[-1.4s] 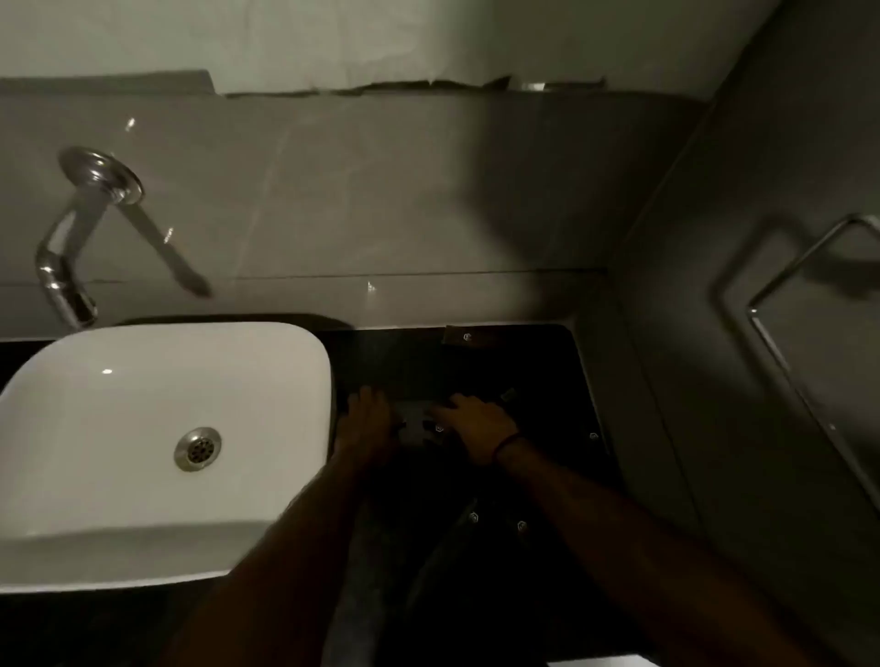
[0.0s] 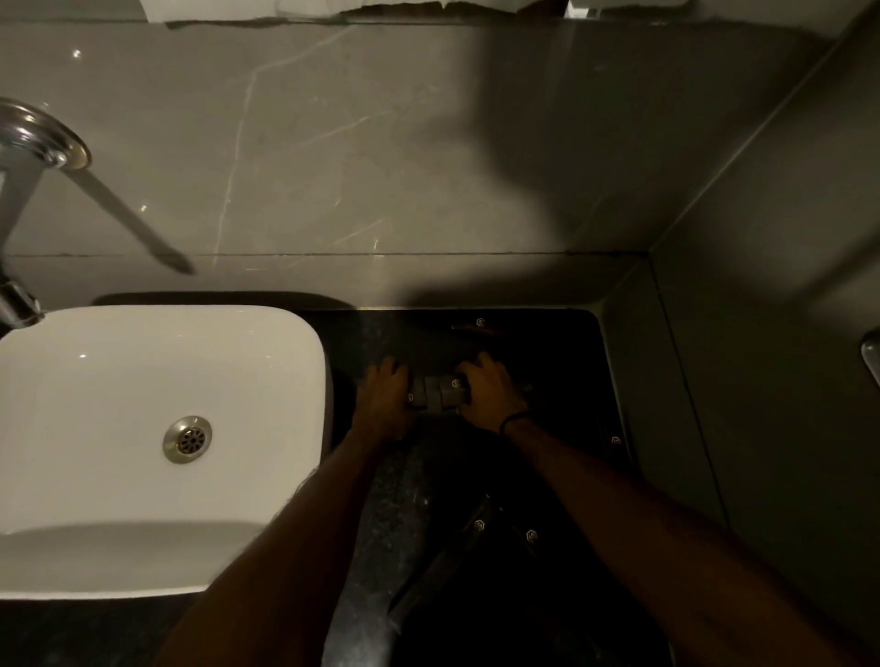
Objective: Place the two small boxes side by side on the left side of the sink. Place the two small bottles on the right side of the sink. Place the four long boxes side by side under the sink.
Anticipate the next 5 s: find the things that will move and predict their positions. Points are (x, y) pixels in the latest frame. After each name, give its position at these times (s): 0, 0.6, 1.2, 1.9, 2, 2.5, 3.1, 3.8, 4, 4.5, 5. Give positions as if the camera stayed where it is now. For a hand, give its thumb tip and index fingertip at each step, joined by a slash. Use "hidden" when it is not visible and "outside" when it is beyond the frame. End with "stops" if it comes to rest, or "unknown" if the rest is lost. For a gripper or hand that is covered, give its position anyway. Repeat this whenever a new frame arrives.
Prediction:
small dark bottle: hidden hidden (531, 397) (514, 375) (515, 375) (515, 379) (515, 379) (515, 379) (515, 379) (515, 379) hidden
long gray-brown box: (443, 565) (443, 565) (443, 565) (443, 565) (443, 565) (452, 549) (396, 580) stops
long narrow brown box: (624, 470) (624, 470) (624, 470) (624, 470) (624, 470) (618, 492) (458, 559) (453, 569) stops
long wide brown box: (506, 326) (506, 326) (506, 326) (506, 326) (506, 326) (506, 326) (506, 326) (499, 327) (505, 328) (534, 524) (530, 549)
long dark brown box: (547, 561) (547, 561) (547, 561) (547, 561) (547, 561) (547, 561) (547, 561) (569, 512) (569, 512) (588, 541) hidden
left hand: (415, 410)/(409, 381) (463, 393)/(455, 364) (532, 421)/(533, 384) (515, 388)/(517, 372) (516, 389)/(516, 364) (485, 558)/(476, 489) (419, 548)/(381, 507) (485, 356)/(500, 315) (487, 349)/(498, 314) (503, 516)/(547, 501) (410, 424)/(406, 374)
right hand: (463, 410)/(460, 370) (524, 424)/(526, 403) (593, 555)/(604, 515) (555, 390)/(551, 380) (554, 393)/(553, 377) (608, 500)/(622, 456) (438, 568)/(466, 520) (548, 508)/(562, 474) (549, 507)/(562, 473) (563, 539)/(584, 511) (466, 425)/(462, 372)

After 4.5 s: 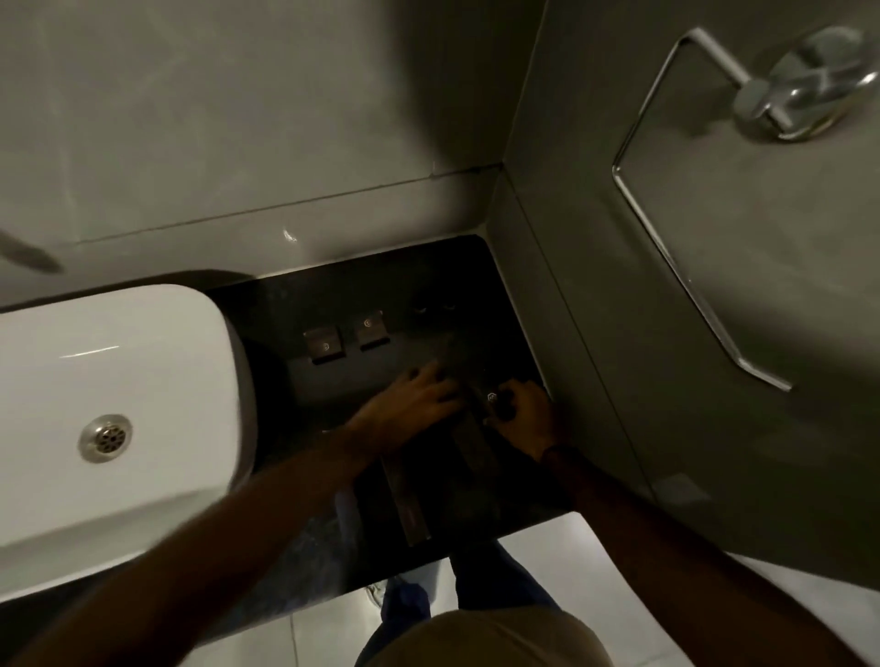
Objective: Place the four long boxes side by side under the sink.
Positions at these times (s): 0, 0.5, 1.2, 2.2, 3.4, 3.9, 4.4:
long gray-brown box: (345, 517) (345, 517) (345, 517) (345, 517) (350, 484) (347, 495) (356, 493)
long narrow brown box: (404, 492) (404, 492) (404, 492) (404, 492) (401, 474) stops
long wide brown box: (457, 419) (458, 442) stops
left hand: (430, 422)/(464, 399) (331, 368)/(317, 324) (327, 357)/(319, 328) (420, 308)/(422, 293) (368, 478)/(348, 460) (378, 462)/(345, 438) (487, 444)/(444, 424)
right hand: (485, 426)/(498, 400) (382, 355)/(367, 309) (377, 340)/(367, 316) (450, 308)/(450, 303) (384, 482)/(396, 445) (422, 454)/(434, 430) (500, 449)/(516, 415)

